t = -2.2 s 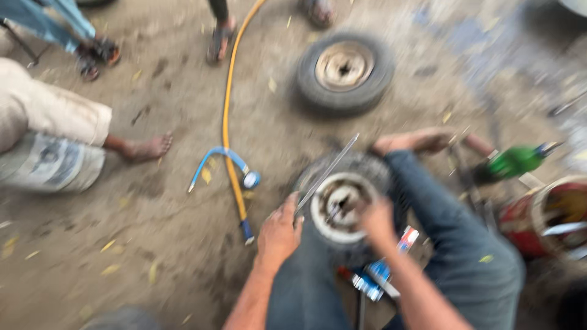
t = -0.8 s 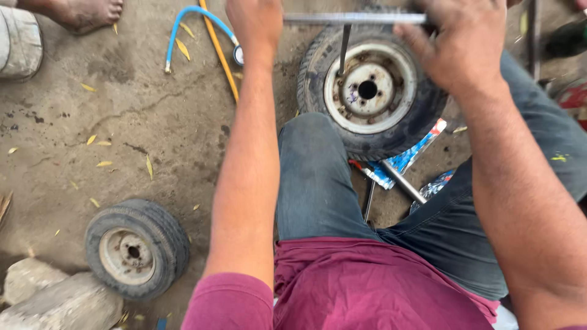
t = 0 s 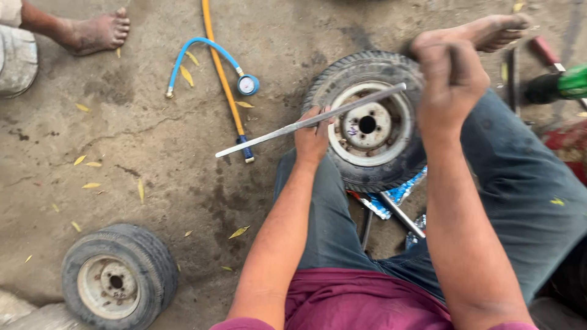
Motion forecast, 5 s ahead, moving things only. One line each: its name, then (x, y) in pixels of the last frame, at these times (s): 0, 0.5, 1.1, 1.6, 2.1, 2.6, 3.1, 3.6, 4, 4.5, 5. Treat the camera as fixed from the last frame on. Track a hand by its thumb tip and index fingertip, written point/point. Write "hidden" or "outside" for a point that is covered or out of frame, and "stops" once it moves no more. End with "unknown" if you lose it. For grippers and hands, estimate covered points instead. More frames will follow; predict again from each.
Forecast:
metal T-handle socket wrench: (312, 122) (312, 128) (296, 118) (290, 112) (287, 113) (296, 143) (287, 108) (313, 69) (333, 52) (364, 65) (355, 52)
left hand: (328, 110)/(327, 119) (325, 113)/(325, 123) (324, 112)/(323, 127) (322, 115)/(320, 131) (321, 115)/(319, 131) (322, 112)/(319, 124) (314, 113)/(311, 115) (291, 58)/(311, 73) (322, 38)/(328, 58) (357, 40)/(365, 48) (373, 62)/(380, 40)
right hand: (430, 53)/(429, 61) (341, 131)/(349, 120) (367, 105)/(372, 106) (362, 110)/(370, 107) (360, 108)/(372, 109) (359, 110)/(371, 111) (403, 108)/(410, 111) (396, 139)/(402, 138) (385, 147)/(388, 147) (378, 148)/(383, 147) (379, 143)/(385, 142)

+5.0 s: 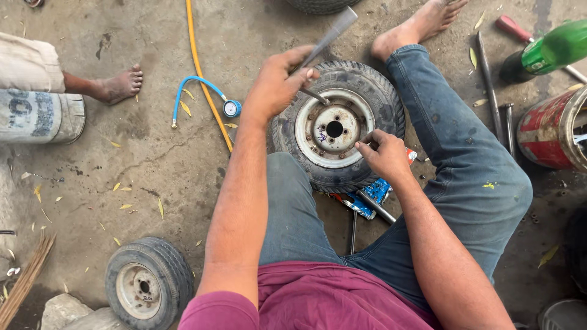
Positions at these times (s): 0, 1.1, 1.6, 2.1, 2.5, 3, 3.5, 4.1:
metal T-handle socket wrench: (301, 66) (322, 61) (296, 64) (302, 59) (314, 70) (318, 62) (297, 61) (320, 64)
left hand: (317, 72)/(324, 51) (344, 69)/(355, 34) (311, 27)/(282, 13) (365, 50)/(316, 8) (343, 39)/outside (348, 49)/(313, 25) (311, 53)/(288, 6) (350, 74)/(326, 65)
right hand: (358, 145)/(366, 143) (360, 149)/(368, 146) (360, 150)/(366, 147) (361, 149)/(368, 146) (361, 152)/(368, 148) (360, 153)/(365, 150) (358, 156)/(365, 151) (398, 59)/(402, 66)

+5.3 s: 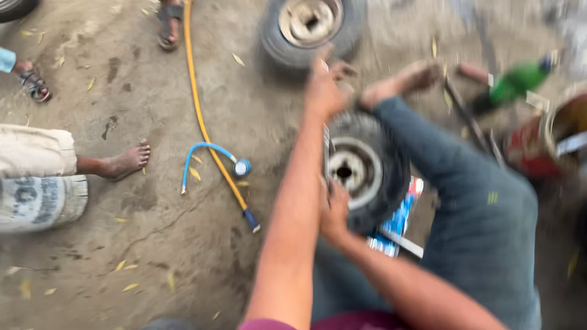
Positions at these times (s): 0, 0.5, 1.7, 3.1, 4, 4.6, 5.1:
metal T-handle socket wrench: (327, 142) (376, 159) (455, 206) (468, 226) stops
left hand: (344, 86)/(334, 46) (337, 190)/(335, 164) (373, 167)/(372, 158) (374, 177)/(369, 168) (372, 174)/(370, 164) (373, 174)/(367, 167) (373, 174)/(366, 167)
right hand: (326, 180)/(331, 180) (407, 205)/(417, 224) (453, 216)/(464, 208) (453, 230)/(459, 218) stops

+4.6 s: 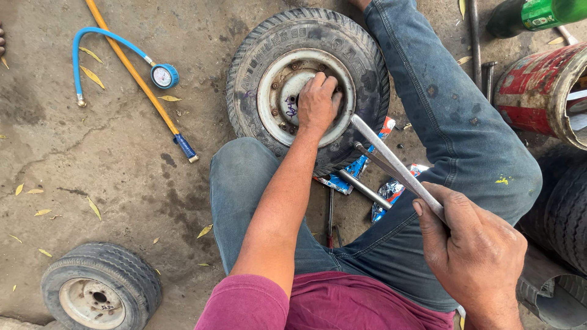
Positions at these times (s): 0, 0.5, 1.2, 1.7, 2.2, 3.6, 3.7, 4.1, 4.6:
metal T-handle socket wrench: (433, 204) (435, 199) (424, 197) (424, 195) (418, 197) (430, 103) (426, 97) (419, 88) (407, 68)
left hand: (340, 95)/(334, 86) (339, 95)/(333, 86) (287, 109)/(285, 110) (283, 113)/(285, 110) (282, 110)/(283, 109) (295, 111)/(293, 112) (295, 111)/(292, 111) (299, 110)/(297, 110) (300, 113)/(296, 110)
right hand: (416, 204)/(427, 191) (418, 201)/(429, 188) (408, 194)/(420, 188) (406, 194)/(420, 185) (402, 196)/(415, 189) (417, 110)/(425, 102) (409, 105)/(418, 98) (401, 96)/(412, 91) (388, 66)/(388, 54)

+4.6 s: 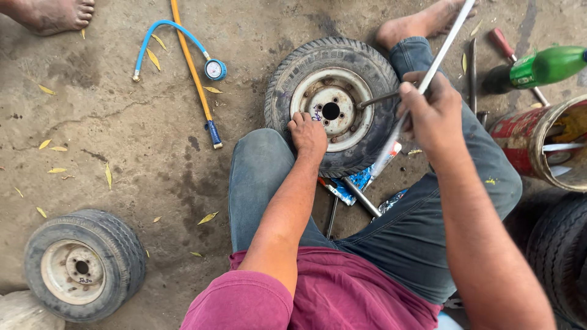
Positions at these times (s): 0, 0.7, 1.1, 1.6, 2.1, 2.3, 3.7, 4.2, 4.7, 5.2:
metal T-handle socket wrench: (420, 92) (387, 104) (373, 85) (370, 61) (373, 73) (380, 88) (356, 84) (368, 88) (331, 115) (350, 91)
left hand: (317, 130)/(313, 128) (316, 131)/(312, 127) (313, 128)/(310, 127) (331, 109)/(331, 103) (320, 2)/outside (415, 20)/(404, 11) (322, 109)/(309, 93) outside (292, 129)/(277, 112) outside
right hand: (406, 87)/(406, 80) (354, 119)/(382, 103) (350, 90)/(358, 74) (366, 53)/(368, 37) (428, 95)/(437, 112) (346, 153)/(352, 144) (434, 78)/(412, 100) (343, 154)/(349, 162) (393, 111)/(377, 116) (356, 150)/(354, 164)

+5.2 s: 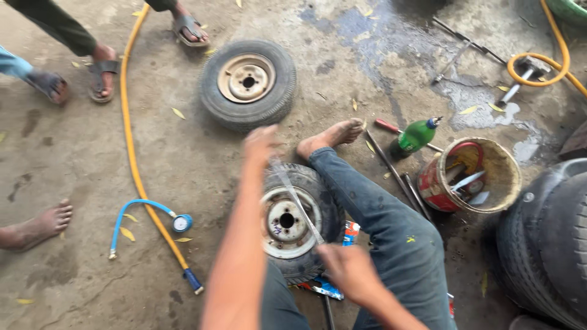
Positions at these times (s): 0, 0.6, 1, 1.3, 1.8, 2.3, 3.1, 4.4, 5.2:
metal T-handle socket wrench: (296, 202) (304, 200) (313, 192) (299, 218) (308, 215) (314, 198) (315, 211) (310, 193) (285, 250)
left hand: (282, 130)/(282, 119) (290, 247)/(275, 235) (271, 128)/(270, 117) (387, 181)/(379, 163) (248, 208)/(256, 223) (376, 185)/(364, 161) (380, 151)/(381, 144) (246, 163)/(250, 171) (297, 248)/(292, 236)
right hand: (322, 248)/(328, 260) (336, 156)/(343, 140) (369, 229)/(369, 233) (255, 259)/(272, 263) (350, 186)/(357, 194) (267, 260)/(262, 248) (267, 258)/(280, 262) (337, 204)/(363, 192) (281, 259)/(294, 252)

